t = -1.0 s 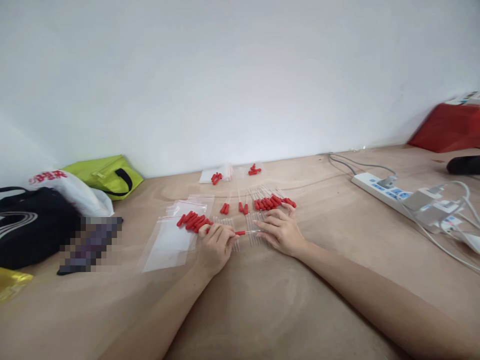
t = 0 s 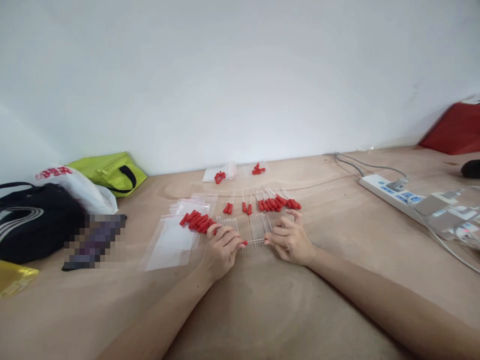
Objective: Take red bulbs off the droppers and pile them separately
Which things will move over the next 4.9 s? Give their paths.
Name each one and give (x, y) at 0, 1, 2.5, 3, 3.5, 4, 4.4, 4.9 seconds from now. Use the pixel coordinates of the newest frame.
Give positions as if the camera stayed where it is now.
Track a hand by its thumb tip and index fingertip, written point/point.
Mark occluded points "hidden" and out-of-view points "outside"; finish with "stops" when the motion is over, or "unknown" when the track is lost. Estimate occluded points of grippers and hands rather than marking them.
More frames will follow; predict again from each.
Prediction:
red rubber bulb: (245, 243) (198, 206) hidden hidden hidden hidden hidden hidden
glass dropper tube: (257, 242) (245, 223) hidden hidden hidden hidden hidden hidden
red rubber bulb: (227, 208) (227, 208) (247, 240) (248, 246) (249, 248) (248, 249) (226, 224) (205, 208)
glass dropper tube: hidden hidden (262, 240) (259, 245) (260, 248) (259, 248) (268, 218) (246, 224)
left hand: (241, 240)/(242, 246) (199, 210)/(196, 207) (243, 243)/(240, 246) (247, 246)/(248, 247) (244, 247)/(246, 252) (242, 247)/(244, 253) (219, 229)/(225, 218) (207, 211)/(204, 209)
right hand: (268, 239)/(266, 241) (246, 235)/(244, 233) (264, 245)/(262, 232) (266, 245)/(261, 242) (268, 248)/(265, 246) (271, 248)/(268, 249) (278, 225)/(268, 218) (248, 234)/(246, 235)

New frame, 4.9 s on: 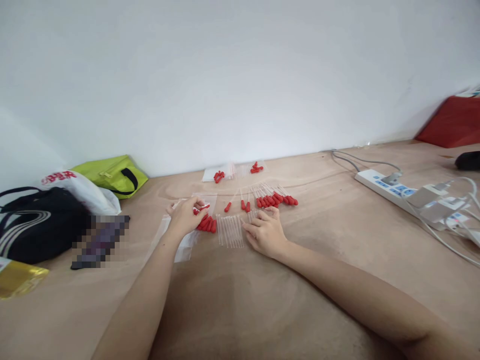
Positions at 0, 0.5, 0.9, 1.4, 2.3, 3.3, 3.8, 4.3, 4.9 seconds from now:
red rubber bulb: (228, 207) (228, 207) (223, 197) (244, 230) (243, 238) (212, 208) hidden hidden hidden
glass dropper tube: (233, 196) (233, 196) (232, 184) (258, 229) (256, 237) (243, 223) hidden hidden hidden
red rubber bulb: (243, 205) (243, 205) (243, 205) (243, 205) (243, 205) (243, 205) (236, 197) (242, 231) (247, 239)
glass dropper tube: hidden hidden hidden hidden hidden hidden (237, 184) (256, 228) (258, 238)
left hand: (206, 210)/(203, 208) (225, 208)/(219, 210) (222, 203)/(221, 206) (241, 232)/(239, 234) (238, 236)/(241, 239) (221, 205)/(217, 209) (236, 199)/(234, 204) (239, 234)/(239, 238) (243, 239)/(245, 245)
right hand: (246, 231)/(244, 231) (236, 246)/(239, 231) (272, 223)/(270, 217) (264, 230)/(261, 225) (268, 234)/(267, 236) (240, 237)/(245, 233) (267, 221)/(266, 216) (265, 234)/(261, 222) (269, 237)/(266, 238)

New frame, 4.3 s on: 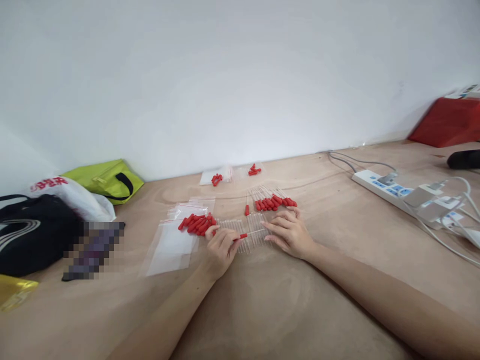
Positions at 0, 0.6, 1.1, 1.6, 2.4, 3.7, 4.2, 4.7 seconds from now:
red rubber bulb: (242, 236) (247, 244) (231, 238) (192, 208) hidden hidden hidden hidden
glass dropper tube: (257, 232) (259, 242) (265, 227) (251, 220) hidden hidden hidden hidden
red rubber bulb: (247, 210) (247, 210) (247, 210) (247, 210) (247, 205) (246, 246) (219, 221) (197, 218)
glass dropper tube: (247, 198) (247, 198) (247, 198) (247, 198) (247, 195) (258, 244) (267, 219) (261, 221)
left hand: (239, 238)/(239, 242) (243, 243)/(245, 249) (230, 239)/(235, 238) (194, 212)/(190, 206) (250, 208)/(242, 216) (245, 245)/(243, 247) (214, 228)/(218, 220) (209, 212)/(204, 210)
right hand: (266, 238)/(261, 226) (269, 241)/(266, 242) (275, 230)/(271, 232) (255, 225)/(252, 226) (267, 222)/(269, 225) (267, 243)/(265, 244) (279, 223)/(275, 225) (265, 227)/(266, 226)

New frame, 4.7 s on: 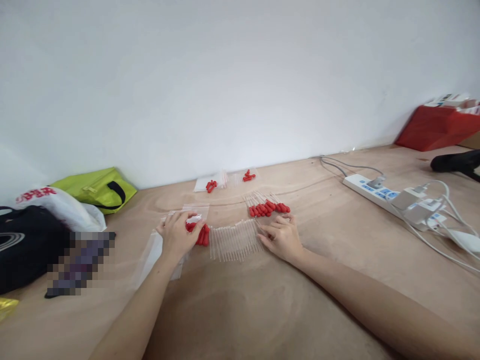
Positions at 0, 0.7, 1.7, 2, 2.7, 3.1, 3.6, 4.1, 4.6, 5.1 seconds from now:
red rubber bulb: (251, 212) (250, 210) (237, 252) (238, 254) (184, 223) (176, 231) (176, 233) hidden hidden hidden
glass dropper tube: hidden (247, 200) (249, 249) (251, 252) (265, 223) (265, 230) (262, 236) hidden hidden hidden
red rubber bulb: hidden hidden hidden hidden hidden hidden hidden (260, 208) (256, 237) (255, 250)
glass dropper tube: hidden hidden hidden hidden hidden hidden hidden hidden (245, 239) (247, 250)
left hand: (204, 220)/(198, 218) (250, 207)/(247, 218) (237, 253)/(238, 253) (235, 254)/(236, 259) (190, 234)/(192, 224) (176, 230)/(170, 227) (171, 232)/(174, 223) (173, 231)/(171, 220) (239, 246)/(244, 237) (243, 251)/(244, 255)
right hand: (259, 234)/(261, 233) (263, 230)/(265, 239) (258, 248)/(257, 249) (261, 250)/(258, 252) (276, 228)/(272, 231) (272, 230)/(272, 234) (264, 231)/(266, 232) (262, 207)/(263, 208) (263, 239)/(255, 236) (255, 254)/(253, 250)

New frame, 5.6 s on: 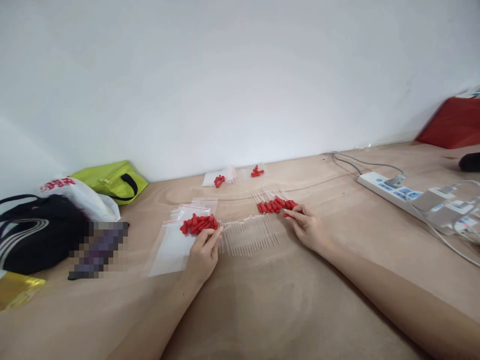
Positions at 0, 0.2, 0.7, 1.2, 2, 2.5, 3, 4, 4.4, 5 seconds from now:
red rubber bulb: hidden hidden hidden (285, 202) (260, 238) (261, 245) (262, 248) (288, 215) stops
glass dropper tube: hidden hidden hidden hidden (252, 240) (253, 246) (254, 249) (230, 224) (230, 232) hidden
left hand: (217, 239)/(224, 227) (217, 237)/(227, 223) (232, 248)/(232, 234) (224, 248)/(235, 239) (252, 241)/(254, 239) (250, 245)/(249, 249) (252, 246)/(251, 250) (226, 236)/(232, 226) (236, 248)/(235, 232) (232, 248)/(236, 231)
right hand: (291, 218)/(283, 213) (293, 219)/(287, 216) (289, 215)/(288, 215) (280, 198)/(282, 203) (265, 239)/(262, 236) (263, 246)/(264, 245) (267, 249)/(266, 250) (295, 214)/(297, 216) (292, 209)/(294, 210) (297, 200)/(296, 203)

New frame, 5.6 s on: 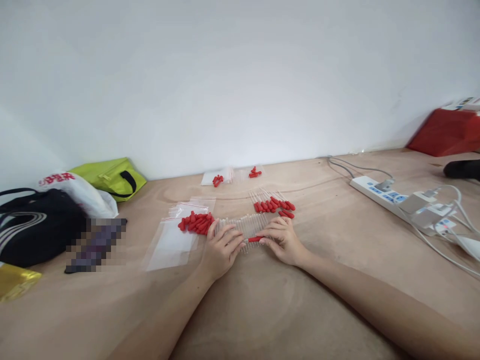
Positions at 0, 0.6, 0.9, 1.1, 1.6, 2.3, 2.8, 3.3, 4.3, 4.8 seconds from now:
red rubber bulb: (254, 239) (255, 246) (256, 248) (257, 250) (295, 207) (285, 211) hidden hidden hidden hidden
glass dropper tube: (245, 241) (248, 247) (249, 249) (249, 250) (220, 216) (228, 229) hidden hidden hidden hidden
red rubber bulb: hidden hidden hidden hidden hidden hidden (283, 200) (275, 193) (258, 242) (258, 244)
glass dropper tube: hidden hidden hidden hidden hidden hidden hidden (267, 186) (250, 243) (250, 245)
left hand: (242, 242)/(246, 239) (244, 246)/(246, 248) (244, 247)/(246, 250) (241, 247)/(244, 250) (215, 229)/(220, 214) (236, 246)/(233, 232) (236, 247)/(235, 230) (234, 244)/(236, 229) (248, 243)/(251, 243) (244, 244)/(247, 247)
right hand: (259, 240)/(255, 236) (257, 246)/(258, 247) (259, 248)/(259, 249) (261, 248)/(261, 251) (293, 209)/(289, 204) (284, 214)/(286, 215) (278, 198)/(279, 199) (278, 196)/(278, 199) (260, 243)/(258, 241) (262, 246)/(261, 246)

